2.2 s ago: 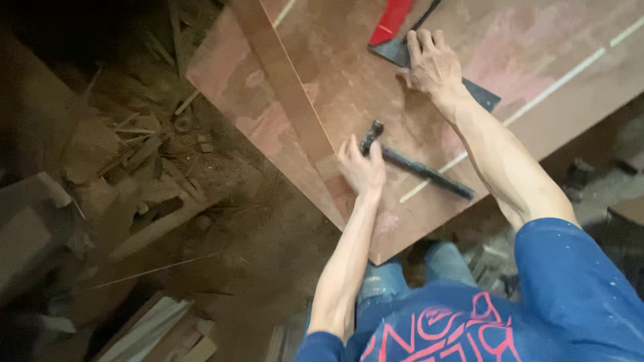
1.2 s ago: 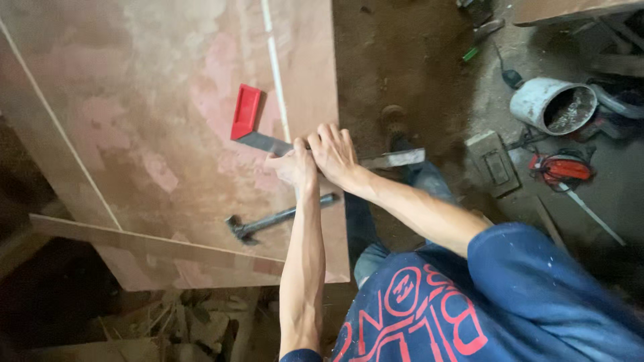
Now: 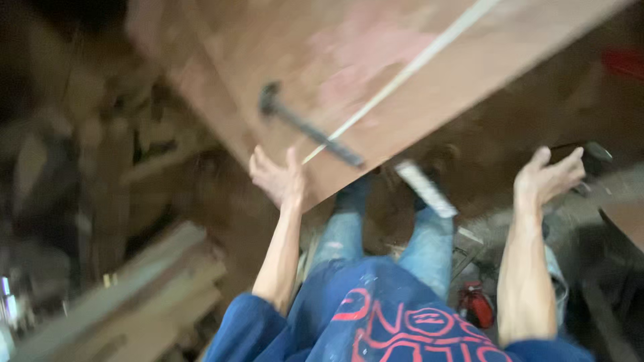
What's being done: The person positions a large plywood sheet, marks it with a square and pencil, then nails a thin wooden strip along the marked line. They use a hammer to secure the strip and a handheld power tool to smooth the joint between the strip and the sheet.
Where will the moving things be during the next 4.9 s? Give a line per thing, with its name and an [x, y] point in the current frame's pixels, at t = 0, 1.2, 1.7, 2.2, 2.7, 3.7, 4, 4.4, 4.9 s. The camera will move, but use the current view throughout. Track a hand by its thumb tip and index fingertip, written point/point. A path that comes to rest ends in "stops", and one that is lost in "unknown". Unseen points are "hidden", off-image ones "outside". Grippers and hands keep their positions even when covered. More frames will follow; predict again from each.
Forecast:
black claw hammer: [305, 127] [244, 194] [256, 175] [255, 160] stops
thin wooden strip: [221, 88] [217, 141] [189, 124] [212, 121] [236, 120] [259, 151] [265, 156] [266, 154] [257, 150]
left hand: [299, 151]/[266, 146] [248, 176]/[247, 159] [277, 204]/[257, 192] [308, 198]/[294, 187] [300, 168]/[273, 164] [293, 155]/[264, 154] [285, 158]/[259, 151] [296, 161]/[260, 150] [296, 164]/[257, 151]
right hand: [538, 155]/[571, 159] [260, 193]/[254, 173] [274, 168]/[259, 152] [310, 193]/[310, 180] [317, 203]/[317, 192] [319, 198]/[330, 197] [317, 198]/[323, 198] [324, 199]/[325, 196] [328, 200]/[329, 196]

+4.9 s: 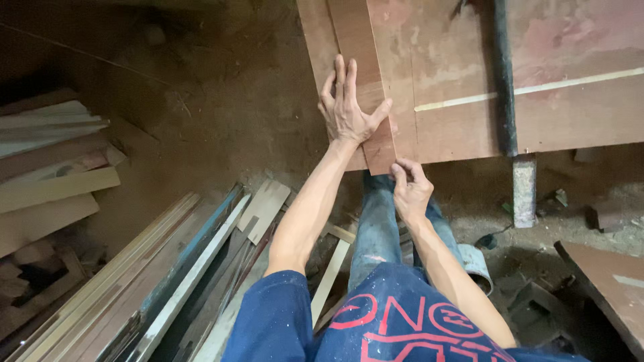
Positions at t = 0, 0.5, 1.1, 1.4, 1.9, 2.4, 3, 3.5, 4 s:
thin wooden strip: [360, 58] [368, 67] [373, 83] [366, 53] [356, 6] [360, 19] [363, 25] [372, 81] [375, 86]
left hand: [388, 106]/[352, 61] [379, 96]/[360, 63] [378, 93]/[361, 61] [381, 95]/[362, 59] [394, 109]/[360, 63] [393, 108]/[361, 62] [391, 108]/[361, 64] [375, 90]/[362, 63] [378, 92]/[358, 62]

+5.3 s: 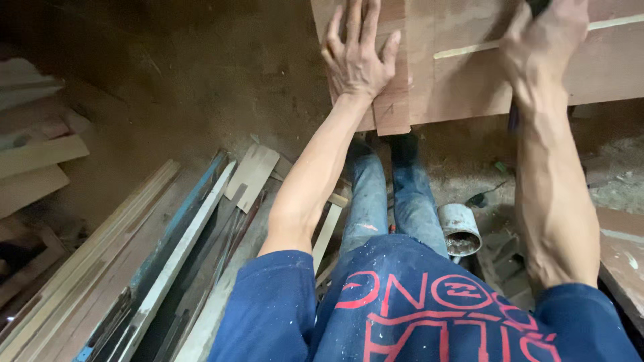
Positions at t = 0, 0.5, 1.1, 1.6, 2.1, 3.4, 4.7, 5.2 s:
black claw hammer: [531, 25] [414, 156] [420, 150] [465, 8] outside outside outside outside
left hand: [396, 36]/outside [400, 35]/[378, 2] [400, 31]/outside outside outside outside outside outside
right hand: [523, 28]/[533, 8] [403, 162]/[415, 153] [409, 153]/[418, 140] outside outside outside outside outside

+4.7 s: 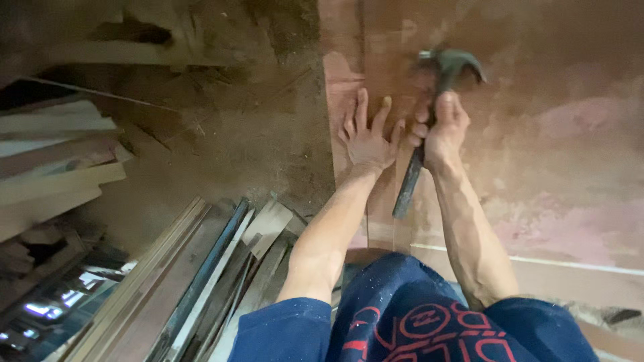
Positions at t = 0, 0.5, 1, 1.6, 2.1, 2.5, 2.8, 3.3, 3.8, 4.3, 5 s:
black claw hammer: [429, 123] [434, 149] [410, 79] outside outside [609, 125] [615, 110] stops
left hand: [400, 124]/[388, 97] [401, 119]/[388, 93] [399, 122]/[388, 96] [402, 124]/[390, 99] [399, 123]/[386, 95] [414, 151]/[405, 129] [456, 185]/[439, 160] [432, 330]/[437, 310] [327, 278]/[328, 258] [471, 349]/[475, 329] outside/[635, 354]
right hand: [444, 88]/[428, 90] [448, 119]/[435, 118] [402, 70]/[407, 44] outside outside [577, 158]/[607, 150] [537, 322]/[538, 316] [467, 316]/[466, 311] [431, 321]/[426, 312] [486, 341]/[480, 333] outside

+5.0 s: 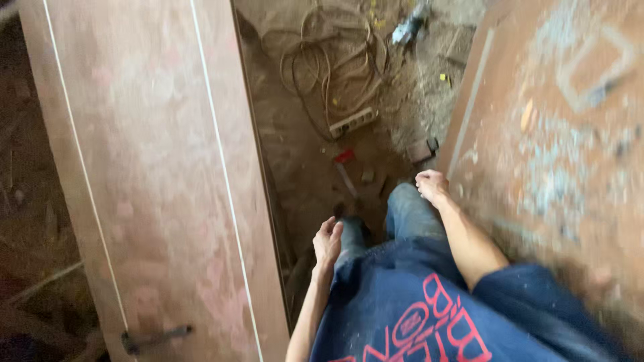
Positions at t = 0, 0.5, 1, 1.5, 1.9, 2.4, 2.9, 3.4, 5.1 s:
gray handheld trim router: [409, 27] [409, 27] [412, 33] [359, 28] [227, 276] outside outside outside outside
left hand: [341, 222]/[333, 215] [385, 68]/[378, 72] [384, 112]/[378, 119] [335, 54]/[329, 61] [182, 237]/[171, 244] outside outside outside outside
right hand: [420, 175]/[417, 175] [419, 43]/[416, 29] [416, 37]/[413, 31] [372, 25]/[353, 48] [249, 287]/[232, 289] outside outside outside outside

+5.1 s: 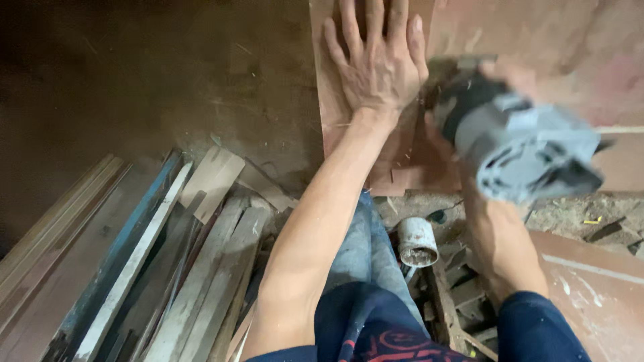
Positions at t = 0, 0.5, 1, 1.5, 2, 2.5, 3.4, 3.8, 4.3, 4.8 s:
gray handheld trim router: [503, 131] [530, 71] [487, 165] [481, 183] [527, 59] [498, 69] outside outside outside hidden
right hand: [442, 95]/[487, 72] [439, 64]/[486, 39] [424, 145]/[486, 125] [420, 151]/[487, 134] [424, 98]/[474, 81] [433, 60]/[481, 26] outside outside outside unknown

